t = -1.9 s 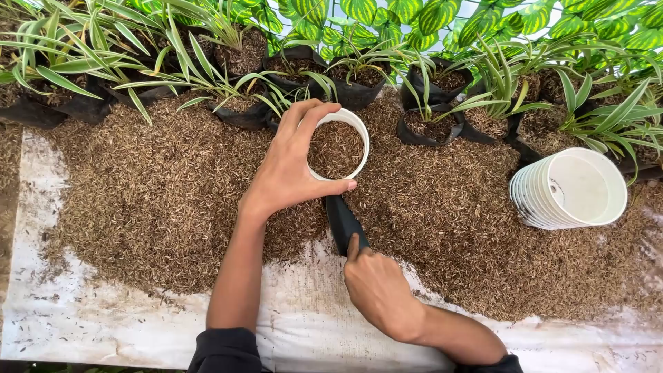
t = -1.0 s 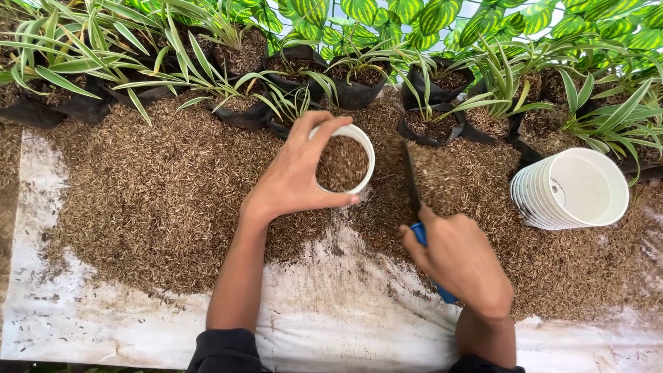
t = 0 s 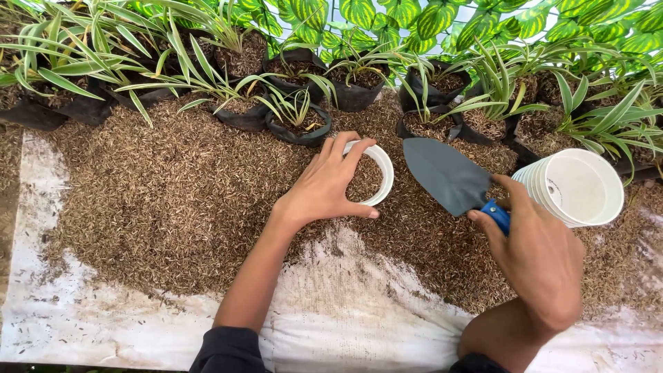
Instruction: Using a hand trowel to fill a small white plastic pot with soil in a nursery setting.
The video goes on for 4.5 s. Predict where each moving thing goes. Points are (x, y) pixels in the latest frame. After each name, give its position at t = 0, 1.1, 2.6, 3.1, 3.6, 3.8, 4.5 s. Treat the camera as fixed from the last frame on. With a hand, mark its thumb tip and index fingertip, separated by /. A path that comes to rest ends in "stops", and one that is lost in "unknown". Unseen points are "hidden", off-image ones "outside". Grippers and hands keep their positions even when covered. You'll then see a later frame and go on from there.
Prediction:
hand trowel with blue handle: (468, 194) (467, 175) (432, 151) (437, 157) (447, 169) (463, 168) (434, 153)
left hand: (376, 219)/(373, 142) (369, 217)/(374, 142) (357, 220)/(362, 144) stops
right hand: (471, 213)/(500, 180) (477, 181)/(478, 166) (445, 168)/(443, 148) (447, 167)/(446, 147) (453, 175)/(457, 160) (469, 176)/(474, 164) (443, 176)/(453, 156)

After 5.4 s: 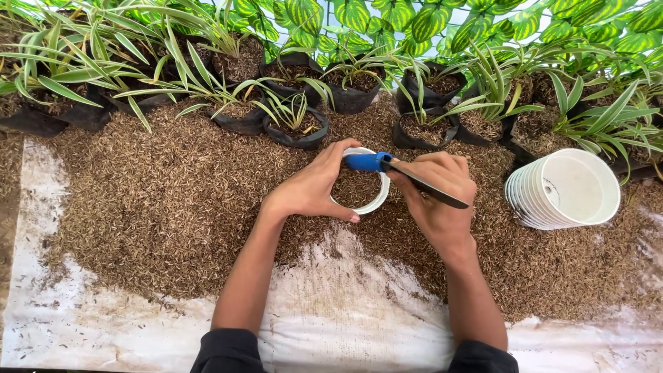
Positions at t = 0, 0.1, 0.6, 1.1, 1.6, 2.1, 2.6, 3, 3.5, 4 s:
hand trowel with blue handle: (404, 173) (406, 174) (410, 171) (403, 166) (392, 171) (411, 175) (409, 171) (402, 175) (390, 168) (429, 129)
right hand: (391, 171)/(393, 169) (393, 173)/(393, 168) (405, 166)/(413, 172) (391, 164)/(399, 172) (384, 174)/(391, 175) (400, 170)/(405, 177) (399, 168)/(404, 171) (392, 172)/(394, 174) (372, 175)/(381, 166) (448, 157)/(465, 132)

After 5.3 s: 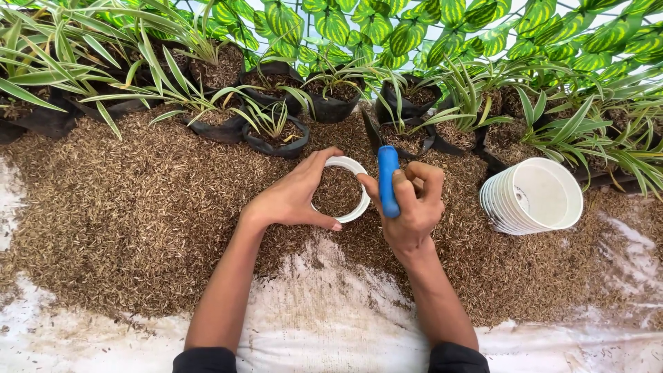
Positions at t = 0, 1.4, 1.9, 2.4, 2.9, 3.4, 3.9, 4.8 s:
hand trowel with blue handle: (384, 155) (356, 145) (397, 153) (393, 163) (408, 166) (415, 176) (419, 181) (450, 217)
right hand: (364, 174)/(395, 177) (369, 172)/(370, 155) (412, 172)/(431, 157) (398, 180)/(396, 161) (421, 178)/(415, 160) (420, 176)/(421, 171) (422, 184)/(427, 178) (458, 225)/(467, 209)

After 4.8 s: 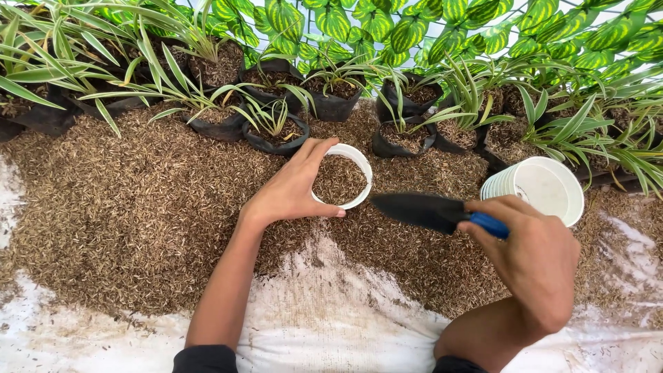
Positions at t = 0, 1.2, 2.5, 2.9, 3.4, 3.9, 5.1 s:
hand trowel with blue handle: (451, 216) (446, 190) (427, 182) (436, 182) (450, 137) (409, 164) (394, 164)
left hand: (344, 219)/(339, 138) (336, 229)/(340, 148) (334, 228)/(339, 145) (337, 228)/(335, 144) (350, 213)/(339, 137) (309, 139)/(353, 149) (302, 138)/(350, 154)
right hand: (459, 224)/(468, 207) (450, 196)/(457, 179) (432, 185)/(435, 178) (443, 184)/(454, 174) (451, 155)/(462, 133) (399, 162)/(403, 159) (392, 167)/(383, 156)

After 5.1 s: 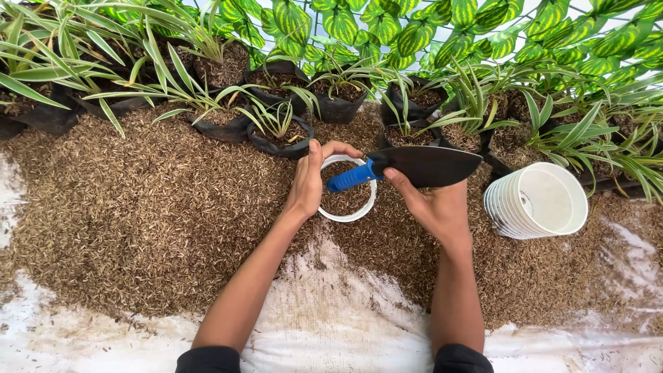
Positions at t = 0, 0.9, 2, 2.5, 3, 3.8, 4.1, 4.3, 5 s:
hand trowel with blue handle: (400, 168) (417, 175) (395, 180) (395, 184) (413, 193) (400, 164) (405, 170) (428, 181) (419, 174)
right hand: (397, 170)/(389, 160) (416, 169)/(410, 172) (383, 176)/(379, 178) (384, 183)/(383, 183) (387, 177)/(396, 179) (414, 185)/(417, 166) (421, 187)/(421, 176) (444, 194)/(447, 179) (420, 179)/(437, 172)

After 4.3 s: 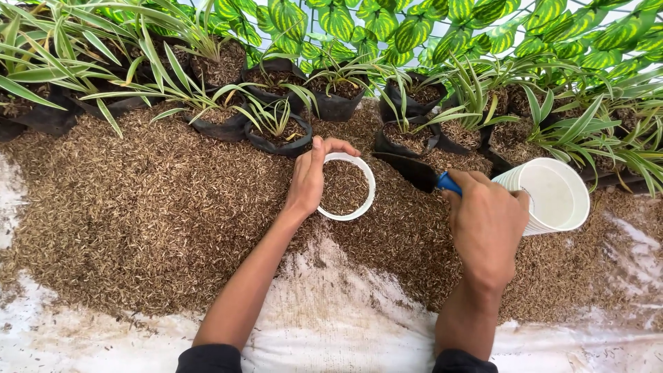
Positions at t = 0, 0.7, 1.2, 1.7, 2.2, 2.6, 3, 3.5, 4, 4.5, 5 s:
hand trowel with blue handle: (427, 178) (418, 171) (420, 168) (423, 169) (441, 180) (423, 179) (421, 181) (423, 170) (402, 164) (412, 170) (424, 184)
left hand: (313, 138)/(352, 155) (312, 138)/(351, 154) (314, 138)/(352, 155) (309, 143)/(345, 143) (313, 142)/(350, 146) (312, 138)/(351, 148) (312, 137)/(352, 148) (308, 139)/(344, 142) (311, 139)/(340, 134) stops
right hand: (443, 191)/(447, 176) (420, 176)/(437, 169) (427, 171)/(432, 161) (435, 175)/(446, 161) (449, 179)/(450, 166) (433, 184)/(433, 176) (430, 187)/(433, 180) (441, 182)/(448, 163) (406, 178)/(413, 164) (424, 171)/(423, 162) (433, 189)/(436, 185)

